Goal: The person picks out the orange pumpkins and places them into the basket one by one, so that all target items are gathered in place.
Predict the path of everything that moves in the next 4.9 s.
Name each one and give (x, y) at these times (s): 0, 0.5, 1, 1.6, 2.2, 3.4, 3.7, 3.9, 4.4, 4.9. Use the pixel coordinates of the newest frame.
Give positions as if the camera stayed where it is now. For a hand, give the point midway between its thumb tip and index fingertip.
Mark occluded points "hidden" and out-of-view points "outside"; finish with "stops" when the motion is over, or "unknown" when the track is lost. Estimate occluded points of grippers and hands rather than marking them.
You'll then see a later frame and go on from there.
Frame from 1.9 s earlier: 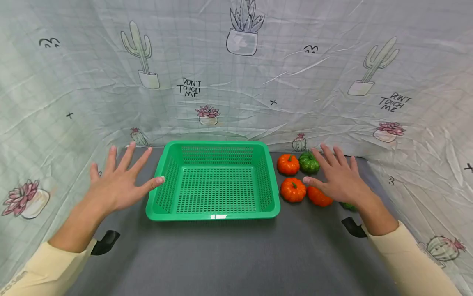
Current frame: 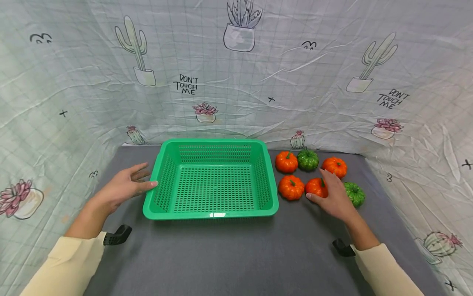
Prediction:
small orange pumpkin: (317, 189) (317, 189) (319, 188) (318, 186) (315, 181) (295, 174) (291, 174) (288, 172) (276, 170) (264, 167)
right hand: (313, 182) (316, 185) (318, 186) (316, 183) (315, 177) (295, 170) (291, 169) (288, 168) (278, 167) (266, 164)

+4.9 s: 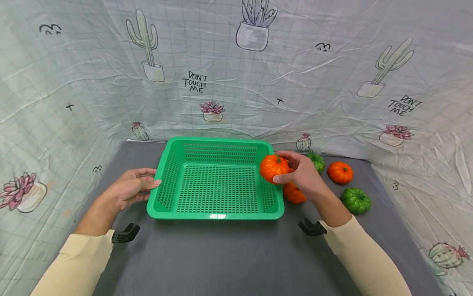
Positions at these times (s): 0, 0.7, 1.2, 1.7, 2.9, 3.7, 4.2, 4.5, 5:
small orange pumpkin: (274, 169) (260, 163) (252, 160) (242, 159) (220, 157) (209, 158) (202, 157) (201, 157) (199, 159)
right hand: (273, 165) (260, 160) (251, 157) (241, 156) (218, 155) (207, 157) (201, 155) (199, 156) (198, 158)

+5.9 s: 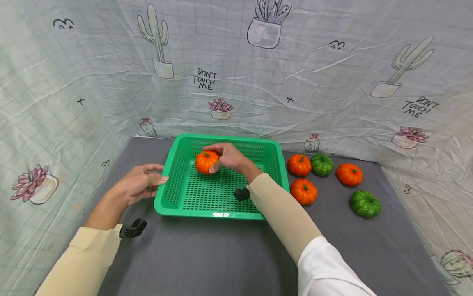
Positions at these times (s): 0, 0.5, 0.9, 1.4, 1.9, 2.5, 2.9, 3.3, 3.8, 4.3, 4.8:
right hand: (205, 162) (203, 165) (203, 166) (203, 166) (213, 158) (227, 151) (235, 150) (244, 150) (260, 152) (277, 154) (289, 159)

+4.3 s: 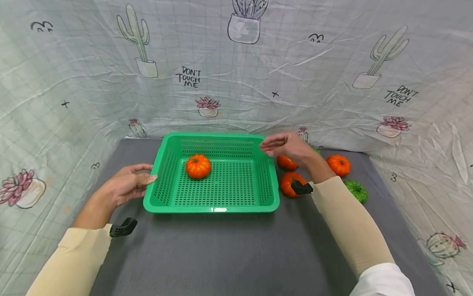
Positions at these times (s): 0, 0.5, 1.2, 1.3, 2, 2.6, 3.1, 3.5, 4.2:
small orange pumpkin: (292, 184) (292, 184) (292, 184) (292, 184) (289, 183) (289, 180) (288, 176) (287, 172) (281, 168)
right hand: (264, 149) (277, 153) (293, 170) (296, 172) (290, 182) (290, 179) (290, 175) (289, 172) (285, 167)

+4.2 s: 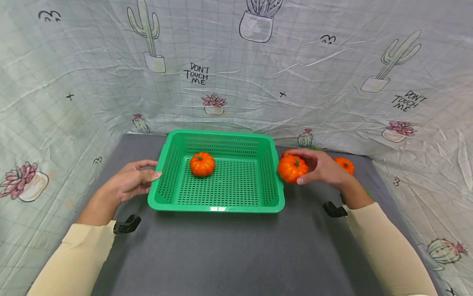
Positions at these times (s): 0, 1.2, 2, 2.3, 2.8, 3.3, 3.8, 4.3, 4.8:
small orange pumpkin: (293, 169) (280, 163) (270, 159) (265, 158) (256, 157) (251, 154) (242, 154) (237, 154) (234, 156)
right hand: (291, 168) (278, 162) (268, 157) (264, 155) (255, 153) (248, 152) (239, 151) (234, 151) (230, 154)

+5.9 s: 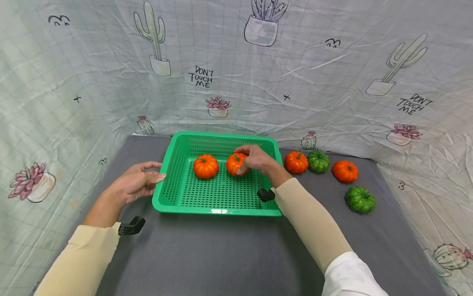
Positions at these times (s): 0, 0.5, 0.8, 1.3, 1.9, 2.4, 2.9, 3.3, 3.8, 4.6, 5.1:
right hand: (234, 162) (233, 165) (234, 166) (235, 167) (240, 160) (259, 144) (289, 141) (303, 148) (297, 156) stops

